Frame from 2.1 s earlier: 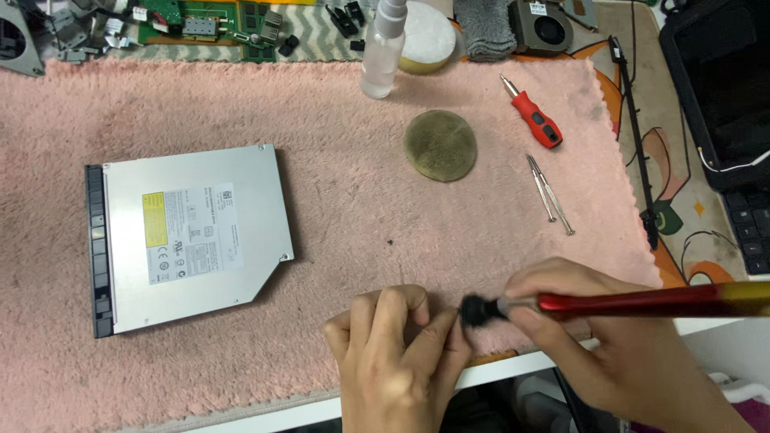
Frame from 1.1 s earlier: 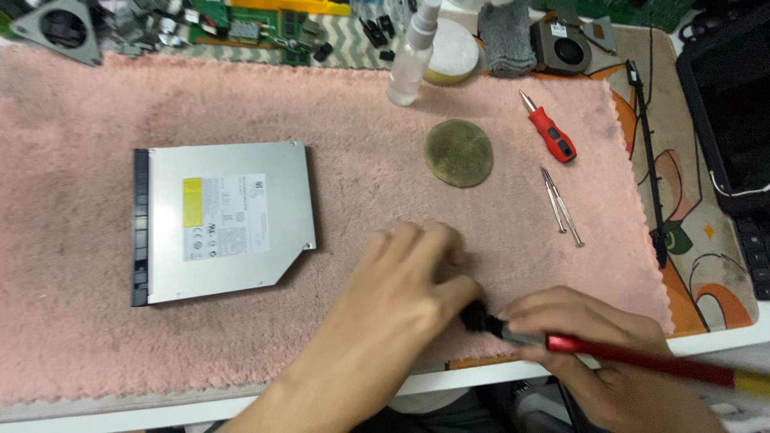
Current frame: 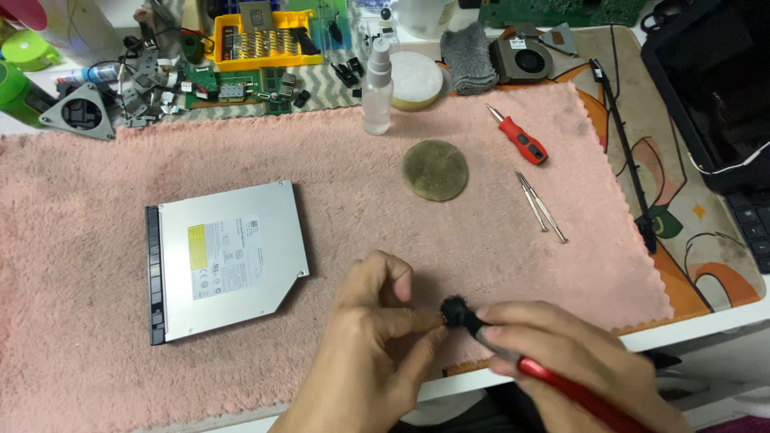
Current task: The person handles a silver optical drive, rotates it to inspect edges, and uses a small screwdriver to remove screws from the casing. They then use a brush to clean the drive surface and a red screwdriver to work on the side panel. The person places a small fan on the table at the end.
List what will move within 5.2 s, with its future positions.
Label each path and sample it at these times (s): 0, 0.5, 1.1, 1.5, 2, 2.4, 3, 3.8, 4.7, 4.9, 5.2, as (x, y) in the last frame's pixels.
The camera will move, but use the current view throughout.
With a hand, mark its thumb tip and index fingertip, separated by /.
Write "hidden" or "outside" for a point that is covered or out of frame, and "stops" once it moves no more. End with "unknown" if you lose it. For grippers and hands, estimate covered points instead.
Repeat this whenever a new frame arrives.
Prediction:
red and gold handled brush: (553, 380) (636, 332) (556, 303) (499, 292) (472, 356) (513, 268) (562, 283) (462, 373) (500, 320) (473, 270) (432, 242)
small metal bracket: (449, 319) (440, 318) (426, 313) (429, 314) (432, 316) (435, 317) (431, 322) (435, 323) (369, 318) (342, 316) (359, 325)
left hand: (440, 331)/(451, 332) (432, 328)/(432, 330) (420, 320)/(420, 311) (414, 316)/(401, 289) (403, 320)/(388, 253) (417, 312)/(387, 253) (421, 316)/(422, 314) (439, 324)/(423, 323) (373, 337)/(374, 325) (337, 335)/(345, 324) (349, 345)/(356, 341)
right hand: (503, 360)/(481, 341) (570, 302)/(569, 280) (500, 311)/(485, 295) (472, 305)/(464, 294) (465, 341)/(454, 323) (484, 289)/(473, 283) (533, 299)/(516, 296) (475, 360)/(442, 328) (519, 273)/(494, 250) (527, 236)/(500, 215) (461, 267)/(448, 245)

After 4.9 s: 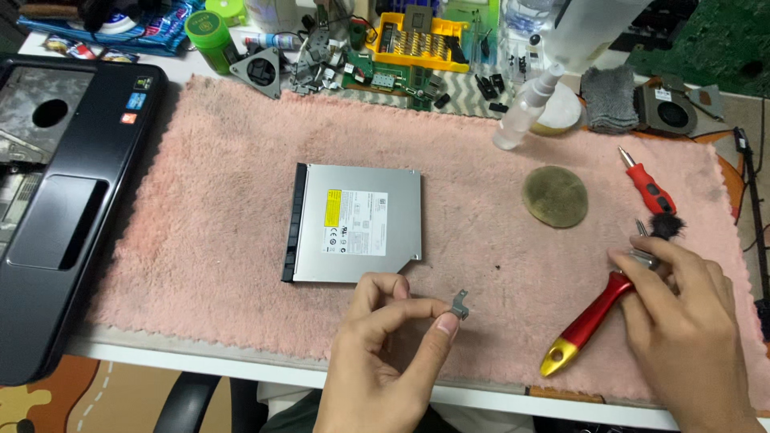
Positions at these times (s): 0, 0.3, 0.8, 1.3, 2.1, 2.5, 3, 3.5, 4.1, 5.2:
silver optical drive: (355, 224) (355, 224) (355, 224) (355, 224) (405, 193) (424, 268) (426, 279) (422, 271) (439, 261) (443, 267)
red and gold handled brush: (605, 298) (650, 256) stops
small metal bracket: (460, 304) (470, 317) (482, 339) (498, 316) (503, 294) (542, 326) (504, 293) (494, 286) (504, 263) (506, 266)
left hand: (454, 320)/(458, 313) (459, 332)/(463, 331) (469, 348)/(470, 344) (408, 335)/(416, 190) (456, 302)/(394, 74) (537, 316)/(329, 224) (521, 291)/(349, 226) (479, 310)/(454, 229) (487, 272)/(469, 250) (496, 273)/(469, 254)
right hand: (636, 284)/(615, 255) (580, 293)/(572, 269) (496, 329)/(499, 334) (514, 308)/(514, 319) (526, 284)/(524, 291) (561, 319)/(557, 315) (516, 294)/(525, 288) (503, 292)/(509, 275) (563, 272)/(551, 259) (516, 272)/(522, 270)

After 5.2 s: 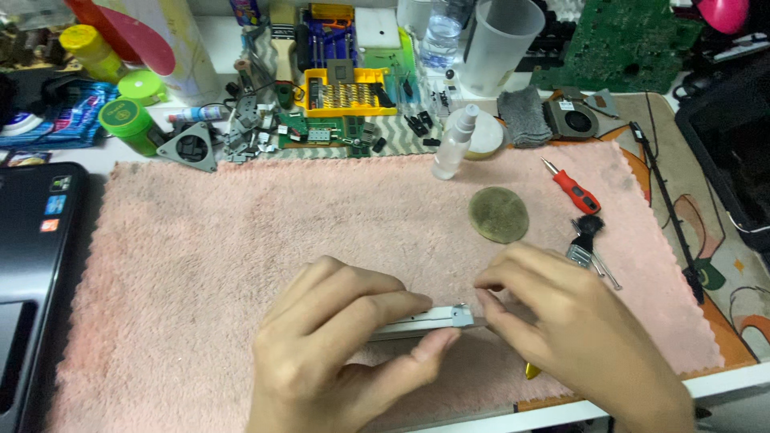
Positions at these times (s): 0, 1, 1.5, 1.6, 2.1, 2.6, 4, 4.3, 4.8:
silver optical drive: (407, 326) (392, 292) (366, 296) (367, 294) (359, 295) (360, 294) (398, 289) (398, 283) (400, 283)
small metal bracket: (462, 315) (473, 294) (475, 287) (473, 288) (484, 285) (484, 283) (437, 247) stops
left hand: (455, 323)/(427, 310) (468, 307)/(443, 314) (444, 305)/(436, 321) (436, 304)/(438, 327) (429, 304)/(440, 315) (428, 303)/(435, 328) (430, 266)/(411, 259) stops
right hand: (476, 301)/(481, 297) (487, 295)/(493, 288) (512, 255)/(501, 260) (523, 255)/(504, 263) (546, 344)/(524, 280) (494, 279)/(495, 330) (600, 264)/(602, 253) (595, 262)/(589, 253) (576, 200)/(586, 185)

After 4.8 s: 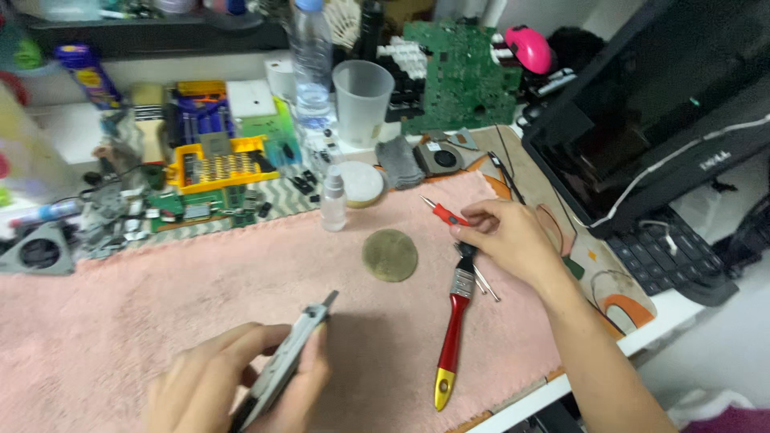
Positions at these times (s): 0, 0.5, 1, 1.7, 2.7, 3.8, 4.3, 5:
silver optical drive: (283, 361) (283, 368) (277, 366) (279, 368) (280, 361) (274, 370) (265, 362) (270, 355)
small metal bracket: (315, 313) (305, 321) (294, 324) (298, 323) (297, 320) (299, 325) (299, 317) (298, 307)
red screwdriver: (450, 216) (436, 198) (349, 272) (328, 277) (302, 287) (293, 284) (242, 262) (286, 258)
left hand: (315, 335)/(294, 335) (305, 335)/(282, 349) (297, 332)/(272, 343) (303, 331)/(276, 343) (301, 328)/(274, 336) (302, 326)/(276, 339) (299, 320)/(271, 325) (302, 312)/(274, 324)
right hand: (454, 232)/(461, 217) (449, 209)/(434, 175) (357, 278)/(324, 247) (325, 277)/(299, 265) (293, 277)/(257, 251) (285, 294)/(243, 265) (234, 281)/(212, 244) (259, 273)/(260, 231)

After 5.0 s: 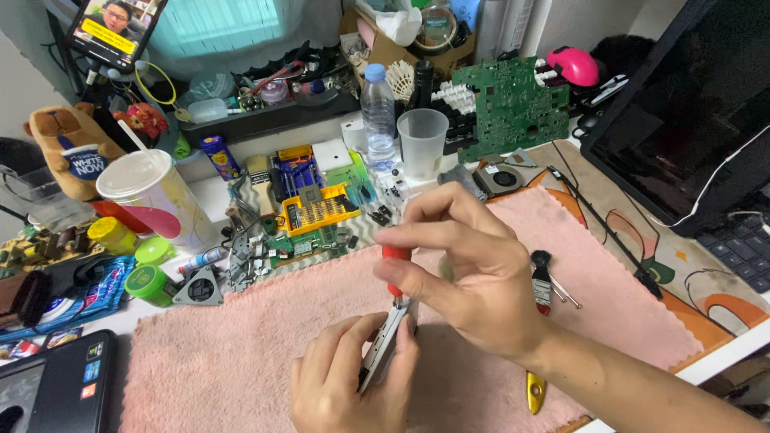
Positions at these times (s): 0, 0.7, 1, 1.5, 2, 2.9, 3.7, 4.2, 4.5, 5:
silver optical drive: (384, 343) (383, 342) (383, 343) (384, 342) (383, 346) (383, 345) (385, 328) (380, 331) (379, 331) (372, 329)
small metal bracket: (401, 304) (400, 304) (399, 305) (399, 303) (401, 306) (400, 305) (394, 301) (390, 298) (394, 295) (386, 294)
red screwdriver: (396, 259) (395, 264) (394, 264) (395, 268) (386, 253) (387, 264) (405, 257) (359, 274) (376, 265) (353, 276)
left hand: (403, 309)/(384, 318) (402, 314)/(386, 317) (403, 314)/(386, 315) (401, 313)/(383, 316) (402, 313)/(386, 318) (404, 312)/(387, 317) (399, 306)/(387, 300) (399, 312)/(379, 304) (398, 311)/(374, 307) (394, 304)/(347, 297)
right hand: (381, 269)/(382, 238) (392, 281)/(388, 237) (390, 279)/(382, 239) (384, 286)/(388, 242) (390, 273)/(356, 232) (394, 274)/(361, 245) (390, 278)/(376, 245) (377, 287)/(371, 279) (391, 271)/(414, 260) (377, 290)/(354, 281)

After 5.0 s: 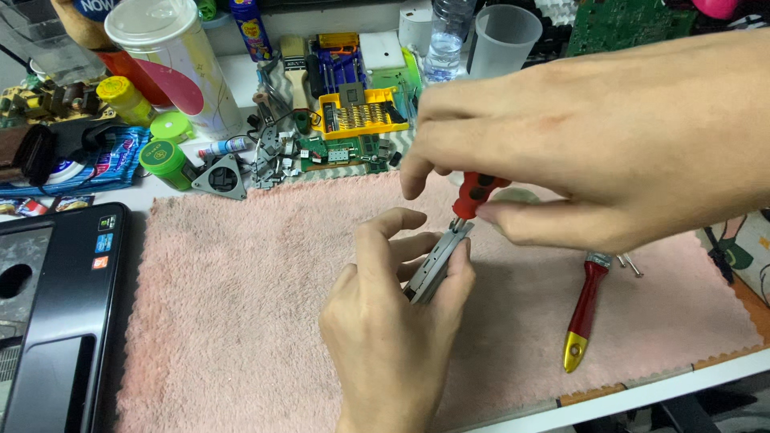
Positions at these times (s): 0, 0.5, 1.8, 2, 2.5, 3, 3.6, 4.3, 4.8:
silver optical drive: (434, 265) (435, 267) (373, 278) (414, 278) (425, 291) (476, 289) (469, 316) (375, 277) (353, 261)
small metal bracket: (460, 227) (462, 229) (299, 252) (327, 266) (386, 294) (434, 318) (422, 352) hidden hidden
red screwdriver: (474, 194) (471, 195) (654, 232) (646, 239) (661, 259) stops
left hand: (464, 241)/(412, 221) (465, 244)/(411, 228) (332, 295)/(295, 243) (378, 332)/(355, 285) (432, 395)/(391, 306) (396, 410)/(378, 370) (407, 430)/(389, 390) (387, 385)/(309, 289) unknown
right hand: (463, 220)/(427, 204) (466, 214)/(443, 206) (651, 247)/(655, 228) (636, 242)/(640, 237) (523, 324)/(458, 291) (518, 298)/(492, 300) (517, 311)/(490, 316) (431, 283)/(411, 271) (603, 133)/(596, 103)

